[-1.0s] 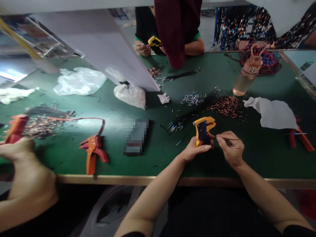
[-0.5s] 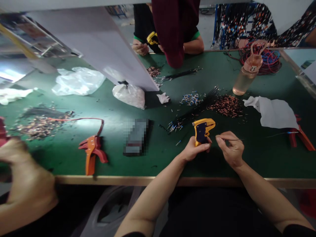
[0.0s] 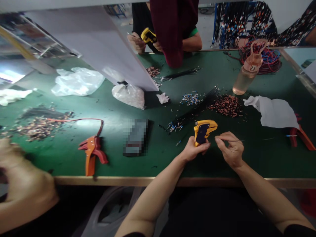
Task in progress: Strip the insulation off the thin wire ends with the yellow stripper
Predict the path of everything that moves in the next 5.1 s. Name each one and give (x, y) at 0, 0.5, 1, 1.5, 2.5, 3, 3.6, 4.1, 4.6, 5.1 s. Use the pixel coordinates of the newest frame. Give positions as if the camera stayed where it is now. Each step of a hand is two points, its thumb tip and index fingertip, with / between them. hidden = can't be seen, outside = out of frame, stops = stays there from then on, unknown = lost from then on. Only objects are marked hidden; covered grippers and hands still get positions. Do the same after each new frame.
yellow and navy wire stripper: (203, 132) (193, 125) (184, 122) (174, 117) (173, 117) (185, 120) (197, 124) (205, 127) (206, 127) (211, 132)
thin black wire with blue tip: (257, 140) (254, 134) (250, 134) (231, 137) (224, 124) (237, 127) (250, 124) (248, 132) (253, 131) (249, 133)
left hand: (213, 145)/(207, 148) (204, 141)/(207, 134) (190, 136)/(200, 129) (190, 127)/(188, 122) (189, 126)/(187, 121) (198, 131)/(197, 125) (208, 136)/(207, 129) (214, 143)/(217, 131) (213, 145)/(218, 133) (216, 151)/(220, 141)
right hand: (217, 138)/(214, 140) (222, 132)/(220, 134) (220, 129)/(219, 132) (207, 138)/(208, 141) (209, 122)/(210, 127) (221, 126)/(221, 130) (230, 121)/(228, 124) (222, 132)/(221, 133) (230, 127)/(230, 131) (234, 129)/(233, 132)

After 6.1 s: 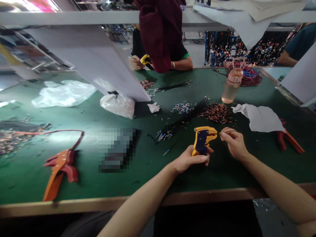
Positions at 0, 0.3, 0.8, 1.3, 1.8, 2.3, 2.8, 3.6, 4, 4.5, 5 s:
yellow and navy wire stripper: (202, 141) (203, 141) (196, 135) (191, 131) (194, 134) (198, 137) (196, 134) (184, 127) (190, 130) (189, 130) (198, 136)
thin black wire with blue tip: (236, 136) (235, 135) (231, 133) (226, 138) (227, 143) hidden hidden (239, 158) (245, 156) (248, 157) (248, 157)
left hand: (208, 159)/(212, 153) (211, 158)/(210, 158) (205, 152)/(206, 150) (199, 149)/(206, 136) (198, 152)/(207, 145) (199, 155)/(209, 149) (200, 152)/(207, 146) (194, 139)/(198, 134) (199, 147)/(204, 138) (199, 146)/(203, 135) (205, 157)/(210, 143)
right hand: (220, 134)/(220, 137) (221, 133)/(221, 137) (222, 132)/(222, 137) (212, 135)/(214, 140) (214, 138)/(212, 139) (209, 143)/(211, 147) (226, 122)/(226, 122) (212, 145)/(205, 142) (212, 142)/(209, 144) (216, 138)/(214, 142) (216, 139)/(215, 143)

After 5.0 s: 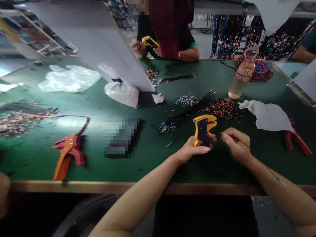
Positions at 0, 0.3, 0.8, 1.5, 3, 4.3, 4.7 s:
yellow and navy wire stripper: (203, 130) (204, 130) (204, 131) (205, 134) (202, 129) (207, 134) (207, 137)
thin black wire with blue tip: (254, 155) (255, 160) (260, 170) (260, 171) (249, 132) (249, 133) (249, 134)
left hand: (210, 151)/(215, 138) (211, 152)/(216, 139) (213, 149)/(213, 142) (217, 148)/(206, 153) (209, 147)/(214, 139) (214, 151)/(214, 149) (218, 155)/(213, 155)
right hand: (222, 134)/(220, 139) (220, 136)/(217, 142) (219, 138)/(217, 144) (219, 138)/(218, 146) (231, 124)/(230, 129) (225, 127)/(227, 131) (225, 128)/(227, 131)

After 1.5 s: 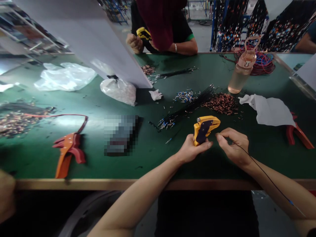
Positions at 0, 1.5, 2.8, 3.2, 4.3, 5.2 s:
yellow and navy wire stripper: (204, 130) (201, 125) (206, 131) (206, 133) (192, 119) (203, 128)
thin black wire with blue tip: (260, 167) (250, 127) (249, 129) (249, 129) (232, 156) (232, 156)
left hand: (216, 144)/(205, 149) (208, 143)/(214, 136) (213, 147)/(213, 145) (217, 151)/(212, 151) (202, 138)/(207, 131) (207, 150)/(212, 144)
right hand: (218, 134)/(217, 142) (230, 119)/(230, 124) (224, 123)/(226, 126) (225, 123)/(227, 127) (222, 130)/(217, 152) (211, 135)/(214, 139)

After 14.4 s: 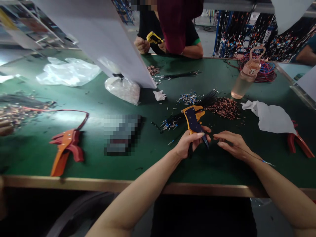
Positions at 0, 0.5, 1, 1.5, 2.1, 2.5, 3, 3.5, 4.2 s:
yellow and navy wire stripper: (193, 120) (203, 127) (206, 129) (203, 129) (204, 132) (200, 128) (197, 123) (189, 118) (201, 126)
thin black wire with blue tip: (242, 149) (255, 147) (253, 150) (253, 150) (252, 151) (253, 150) (238, 151) (222, 150) (249, 128)
left hand: (203, 134)/(208, 130) (211, 145)/(215, 136) (213, 149)/(217, 142) (213, 147)/(210, 146) (216, 147)/(208, 150) (213, 143)/(205, 147) (208, 139)/(212, 133) (201, 131)/(203, 127) (209, 143)/(214, 138)
right hand: (217, 144)/(211, 138) (226, 132)/(222, 135) (222, 138)/(216, 138) (221, 139)/(215, 139) (221, 139)/(215, 140) (223, 137)/(217, 139) (217, 137)/(212, 136) (219, 133)/(215, 123) (244, 121)/(236, 123)

